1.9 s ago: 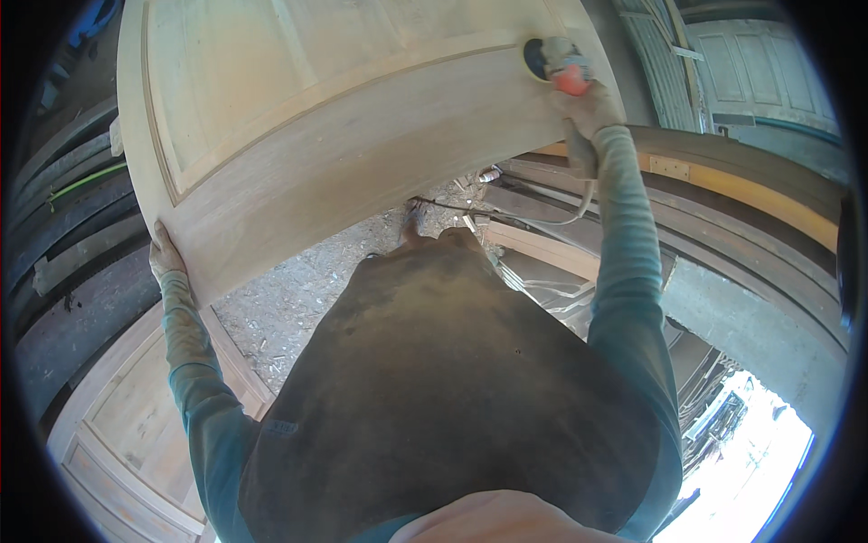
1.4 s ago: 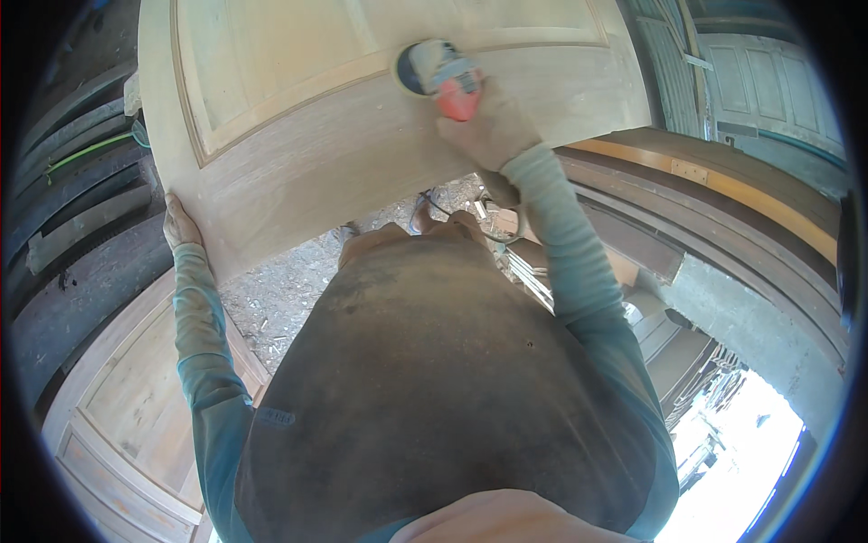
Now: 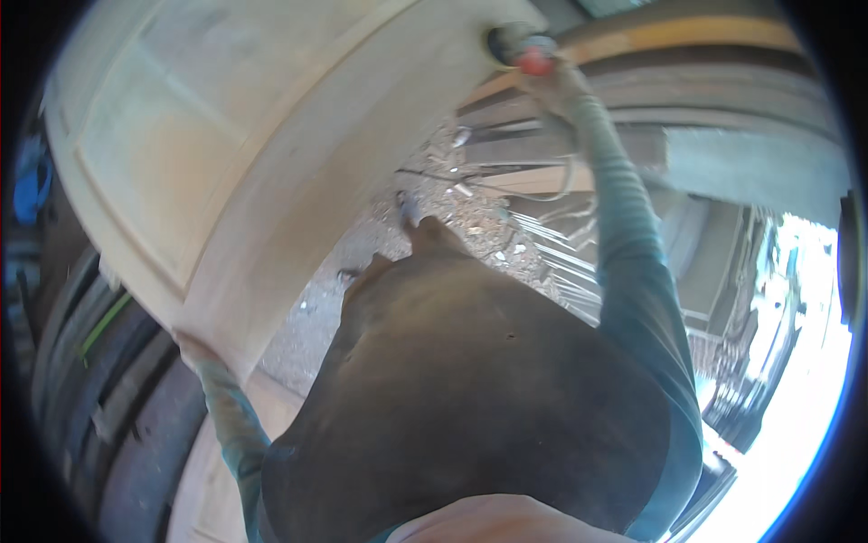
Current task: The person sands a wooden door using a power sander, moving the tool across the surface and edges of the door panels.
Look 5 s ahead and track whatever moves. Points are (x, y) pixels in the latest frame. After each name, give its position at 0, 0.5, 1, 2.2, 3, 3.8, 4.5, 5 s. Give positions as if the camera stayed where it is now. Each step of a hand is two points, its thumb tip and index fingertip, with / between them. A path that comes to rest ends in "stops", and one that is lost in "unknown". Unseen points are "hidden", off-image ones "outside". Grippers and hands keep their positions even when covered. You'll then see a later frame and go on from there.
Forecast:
red and grey corded power sander: (533, 60) (341, 231) (398, 200) (392, 166) (385, 68) (325, 140) (220, 297) (209, 324)
left hand: (175, 325)/(190, 321) (175, 311)/(190, 310) (199, 351)/(186, 342) (414, 192)/(429, 170) (376, 184)/(344, 161) (238, 272)/(197, 281) (275, 357)/(278, 348) (200, 409)/(200, 387)
right hand: (515, 86)/(521, 76) (342, 270)/(367, 220) (375, 241)/(412, 198) (408, 187)/(423, 151) (377, 94)/(400, 57) (331, 167)/(344, 116) (233, 317)/(233, 270) (224, 341)/(218, 288)

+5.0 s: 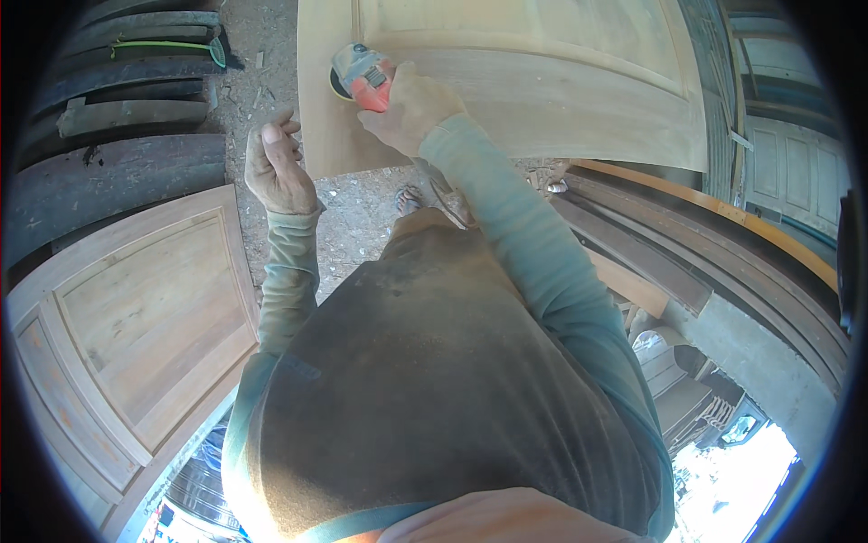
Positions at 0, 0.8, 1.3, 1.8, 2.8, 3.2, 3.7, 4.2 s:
red and grey corded power sander: (372, 87) (647, 124) (426, 134) (388, 150) (574, 149) (675, 115) (615, 58) (629, 64)
left hand: (272, 129)/(289, 118) (473, 154)/(453, 96) (278, 198)/(246, 179) (262, 201)/(247, 188) (315, 113)/(290, 94) (469, 78)/(458, 40) (647, 121)/(624, 106) (602, 112)/(589, 114)
right hand: (374, 113)/(413, 78) (632, 128)/(642, 127) (414, 159)/(456, 125) (380, 168)/(430, 133) (558, 160)/(590, 161) (663, 117)/(671, 120) (611, 68)/(631, 57) (621, 73)/(631, 69)

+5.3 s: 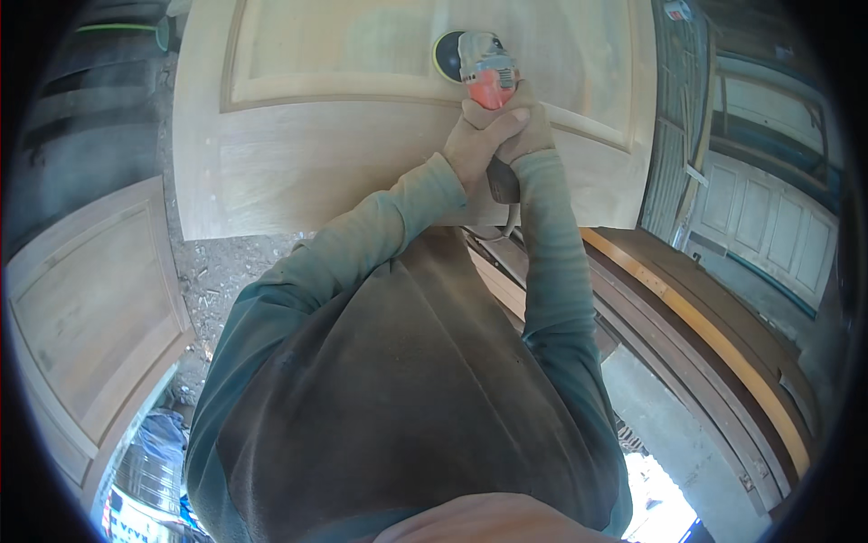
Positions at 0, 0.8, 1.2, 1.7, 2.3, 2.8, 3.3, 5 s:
red and grey corded power sander: (491, 87) (612, 134) (616, 132) (629, 137) (632, 107) (628, 78) (623, 111) (616, 79)
left hand: (520, 115)/(522, 101) (625, 145)/(616, 145) (634, 143)/(627, 138) (634, 152)/(631, 146) (644, 119)/(640, 121) (632, 101)/(631, 103) (630, 125)/(629, 125) (631, 91)/(623, 89)
right hand: (473, 110)/(505, 94) (606, 141)/(612, 127) (612, 139)/(620, 121) (620, 149)/(631, 132) (623, 118)/(631, 102) (611, 98)/(613, 87) (617, 120)/(620, 102) (611, 80)/(622, 67)

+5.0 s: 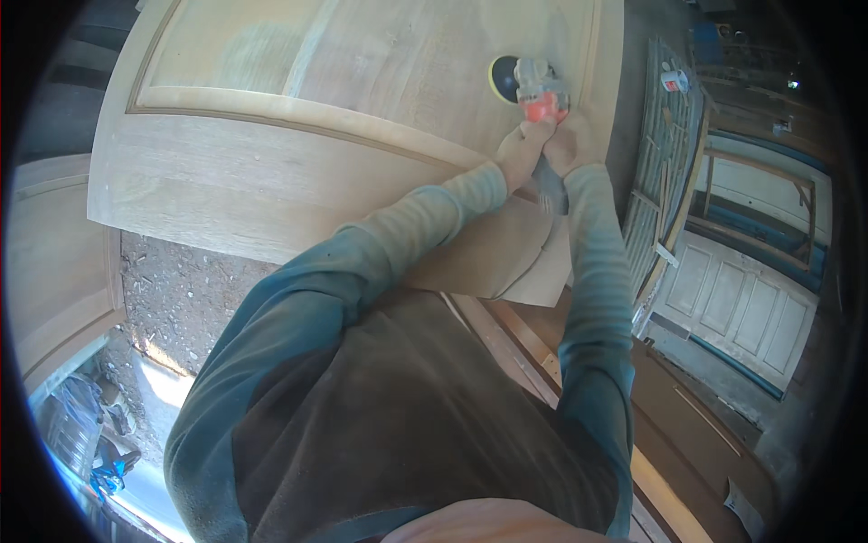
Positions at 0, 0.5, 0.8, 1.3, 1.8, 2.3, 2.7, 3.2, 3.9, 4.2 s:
red and grey corded power sander: (544, 106) (486, 158) (559, 179) (526, 181) (467, 155) (578, 165) (582, 162) (329, 162) (549, 134) (522, 84)
left hand: (552, 115)/(554, 120) (493, 175)/(505, 190) (556, 188)/(550, 205) (536, 192)/(536, 212) (462, 181)/(480, 187) (366, 301)/(371, 292) (340, 204)/(355, 207) (97, 217)/(103, 202) (164, 133)/(166, 126) (472, 137)/(460, 106)
right hand: (538, 108)/(559, 95) (466, 181)/(500, 164) (532, 185)/(556, 186) (514, 194)/(547, 199) (452, 172)/(491, 160) (557, 163)/(568, 139) (562, 161)/(571, 144) (316, 150)/(325, 144) (518, 132)/(531, 127) (499, 96)/(525, 89)

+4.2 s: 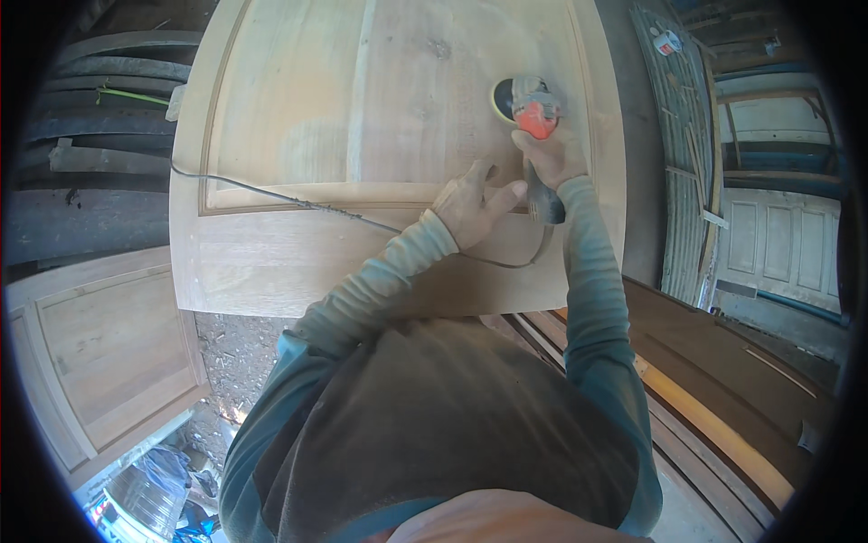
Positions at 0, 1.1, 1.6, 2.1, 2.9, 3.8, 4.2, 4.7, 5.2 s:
red and grey corded power sander: (536, 119) (548, 64) (508, 60) (558, 29) (493, 31) outside outside (537, 7) (573, 15)
left hand: (512, 186)/(495, 160) (558, 68)/(561, 72) (521, 70)/(524, 72) (569, 30)/(570, 37) outside outside outside outside/(553, 6) (582, 13)/(586, 22)
right hand: (521, 138)/(540, 121) (537, 79)/(544, 73) (497, 76)/(513, 70) (550, 48)/(557, 42) outside outside outside (532, 1)/(538, 4) (567, 20)/(573, 18)

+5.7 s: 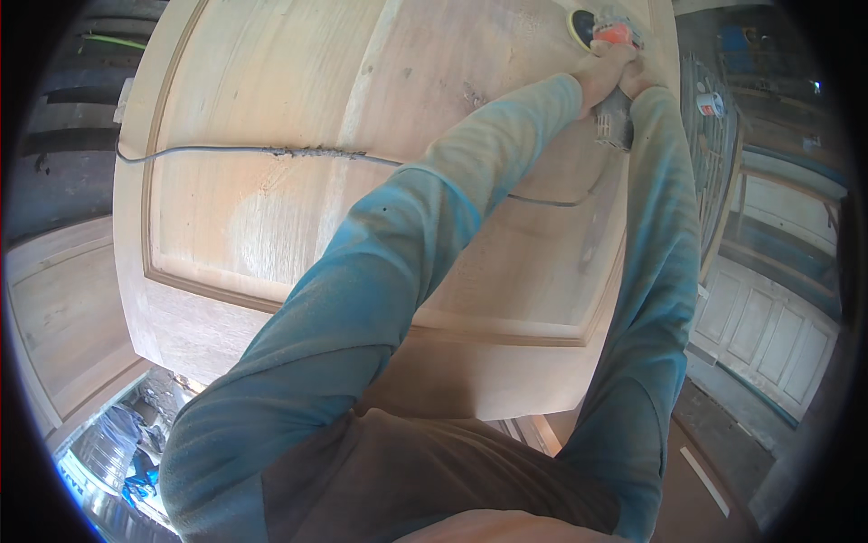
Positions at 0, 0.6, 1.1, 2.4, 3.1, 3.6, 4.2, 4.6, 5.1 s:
red and grey corded power sander: (612, 41) (627, 54) (592, 21) (653, 111) (605, 77) (631, 112) (503, 92) (637, 149) (562, 173)
left hand: (632, 53)/(633, 63) (642, 64)/(639, 76) (612, 30)/(615, 40) (667, 132)/(652, 128) (622, 98)/(616, 98) (650, 136)/(633, 132) (520, 121)/(537, 115) (650, 174)/(632, 167) (575, 207)/(575, 196)
right hand: (597, 45)/(613, 39) (600, 47)/(611, 40) (577, 32)/(592, 22) (637, 109)/(638, 105) (588, 92)/(594, 82) (615, 123)/(624, 116) (505, 120)/(528, 104) (615, 159)/(626, 152) (542, 191)/(572, 178)

